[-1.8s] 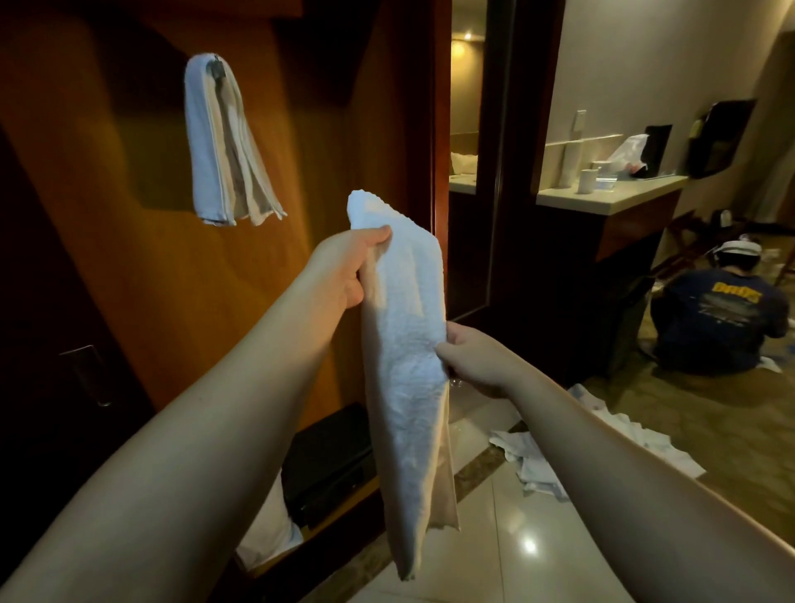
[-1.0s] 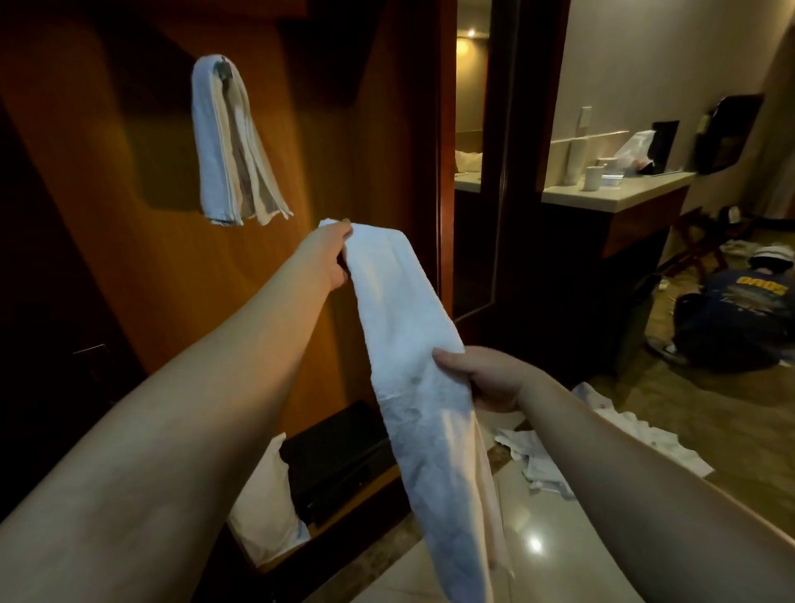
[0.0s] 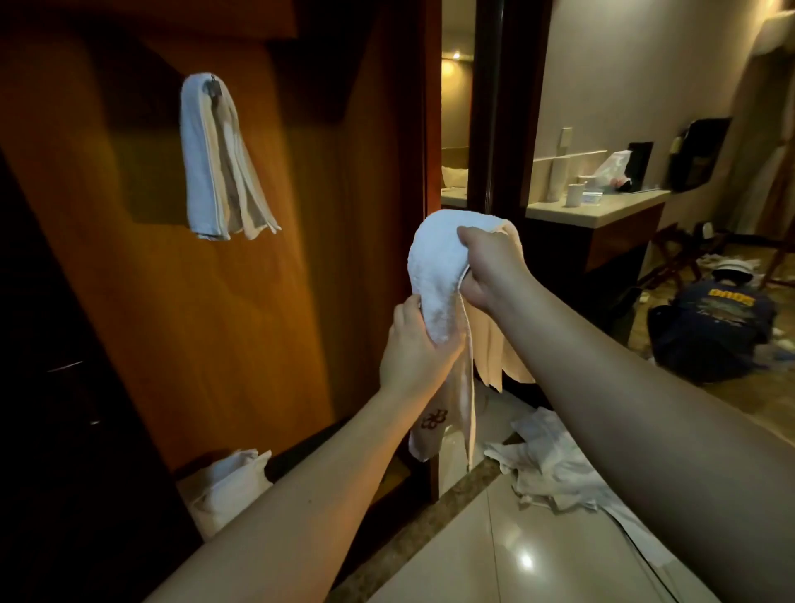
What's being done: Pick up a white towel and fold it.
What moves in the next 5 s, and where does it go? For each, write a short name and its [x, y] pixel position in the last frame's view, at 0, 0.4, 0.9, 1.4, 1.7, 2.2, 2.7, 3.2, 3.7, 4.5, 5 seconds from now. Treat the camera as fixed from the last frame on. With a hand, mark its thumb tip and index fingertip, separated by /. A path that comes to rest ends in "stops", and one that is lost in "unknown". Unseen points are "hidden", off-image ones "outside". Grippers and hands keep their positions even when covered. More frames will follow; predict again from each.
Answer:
white towel with red flower logo: [445, 242] [441, 230] [445, 248] [445, 250] [449, 252] [432, 244] [441, 237] [444, 241] [442, 242] [486, 193] [510, 197]
left hand: [462, 326]/[420, 291] [469, 287]/[430, 251] [437, 295]/[428, 281] [428, 283]/[425, 270] [431, 272]/[428, 261] [402, 245]/[406, 242] [404, 237]/[410, 227] [413, 241]/[422, 231] [432, 286]/[431, 250] [427, 338]/[419, 321] [415, 376]/[404, 358]
right hand: [451, 234]/[459, 240] [449, 227]/[455, 237] [447, 251]/[469, 252] [444, 245]/[465, 257] [451, 228]/[447, 252] [445, 225]/[436, 248] [449, 263]/[437, 256] [455, 260]/[448, 261] [447, 249]/[455, 258] [475, 201]/[487, 206] [508, 195]/[514, 209]

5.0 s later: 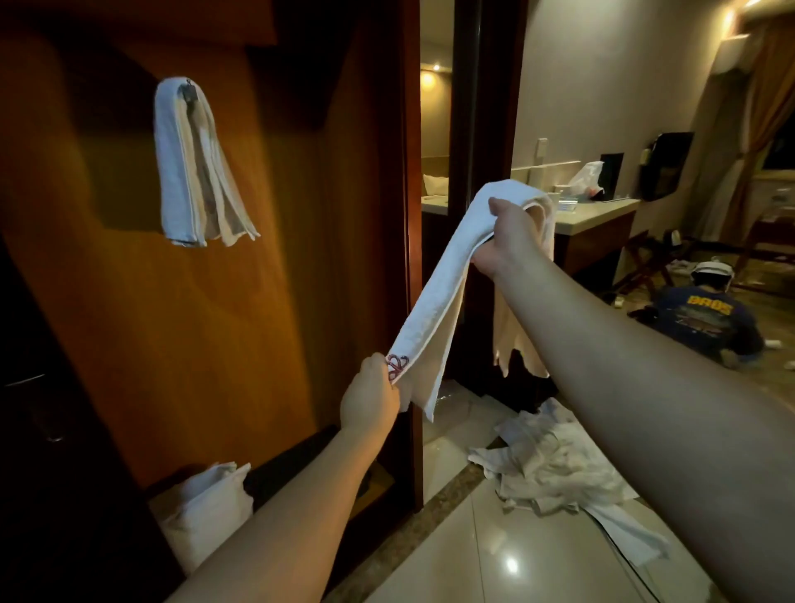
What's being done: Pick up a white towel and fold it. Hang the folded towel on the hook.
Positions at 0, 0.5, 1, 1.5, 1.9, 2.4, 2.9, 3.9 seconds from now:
white towel with red flower logo: [487, 205] [464, 218] [437, 205] [441, 223] [362, 178] [234, 120] [195, 60] [158, 76]
left hand: [396, 383]/[385, 365] [489, 349]/[483, 392] [373, 266]/[424, 282] [371, 225]/[372, 238] [278, 179]/[278, 191] [149, 113]/[168, 124] [82, 29]/[118, 53] [71, 64]/[109, 89]
right hand: [485, 203]/[491, 217] [465, 189]/[460, 206] [448, 176]/[436, 195] [500, 219]/[492, 230] [454, 185]/[452, 195] [343, 132]/[339, 129] [276, 47]/[278, 65] [244, 80]/[226, 96]

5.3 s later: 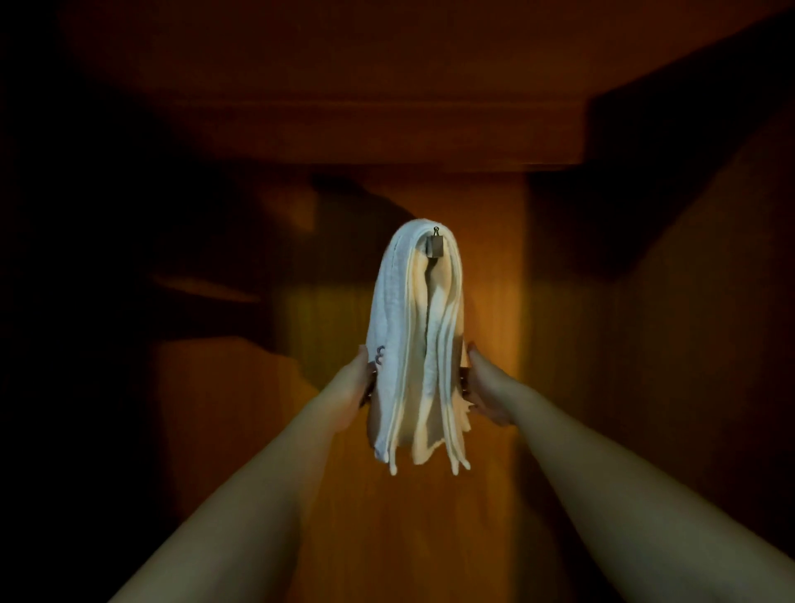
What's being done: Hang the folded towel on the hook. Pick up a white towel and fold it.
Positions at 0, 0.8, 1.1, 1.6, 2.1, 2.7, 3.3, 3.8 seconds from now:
white towel with red flower logo: [376, 329] [352, 362] hidden hidden hidden hidden hidden hidden
left hand: [366, 346]/[390, 367] outside outside unknown
right hand: [466, 342]/[452, 374] outside outside unknown

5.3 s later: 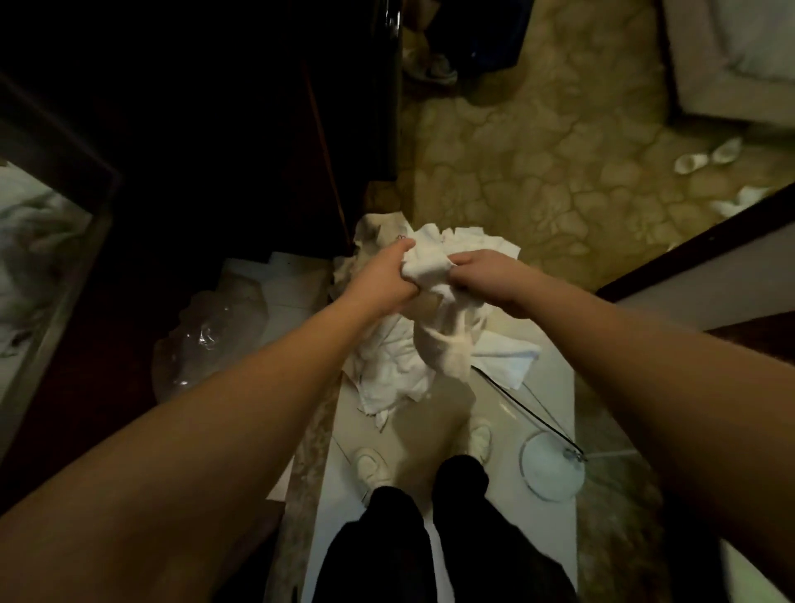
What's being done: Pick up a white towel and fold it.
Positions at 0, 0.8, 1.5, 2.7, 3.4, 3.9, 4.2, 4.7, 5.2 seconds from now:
white towel with red flower logo: [441, 305] outside hidden hidden hidden hidden hidden hidden hidden

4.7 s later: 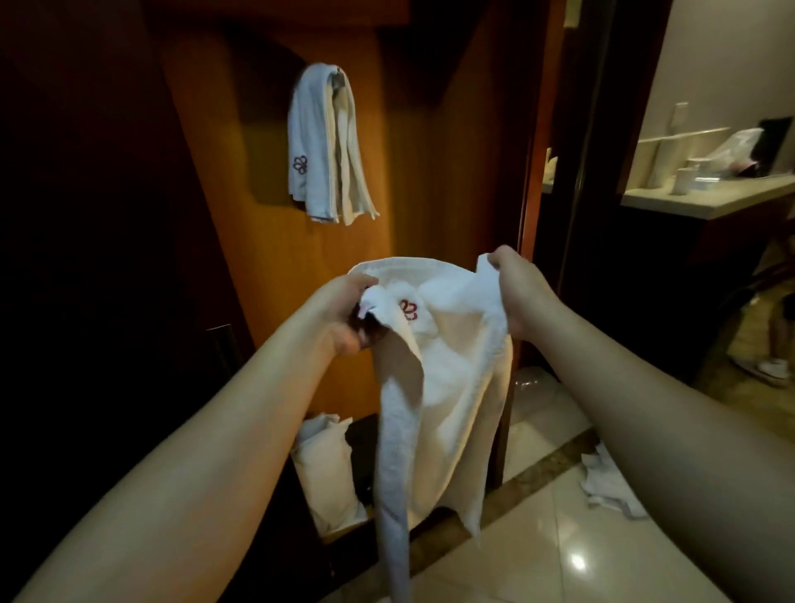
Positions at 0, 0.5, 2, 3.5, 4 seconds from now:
white towel with red flower logo: [435, 379] [411, 453] [443, 475] [395, 468] [405, 465]
left hand: [386, 288]/[395, 295] [386, 313]/[400, 321] [399, 408]/[384, 396] [346, 344]/[360, 321] [363, 338]/[354, 333]
right hand: [485, 259]/[477, 275] [419, 306]/[403, 307] [471, 354]/[443, 326] [479, 383]/[474, 377] [480, 361]/[476, 360]

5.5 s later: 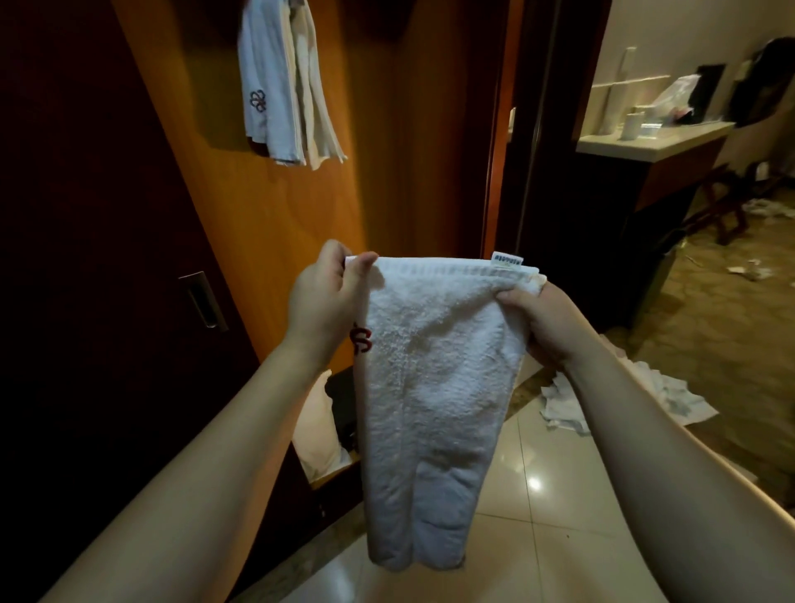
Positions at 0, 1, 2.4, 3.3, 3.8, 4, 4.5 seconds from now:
white towel with red flower logo: [429, 404] [420, 407] [414, 402] [421, 435] [437, 434] [449, 439] [451, 438]
left hand: [370, 248]/[357, 272] [382, 329]/[380, 317] [357, 308]/[393, 311] [424, 300]/[445, 294] [406, 330]/[412, 300] [420, 347]/[419, 305] [388, 267]/[382, 269]
right hand: [494, 296]/[480, 278] [470, 285]/[460, 278] [419, 324]/[404, 341] [415, 347]/[411, 349] [456, 363]/[431, 344] [463, 357]/[443, 340] [469, 358]/[455, 357]

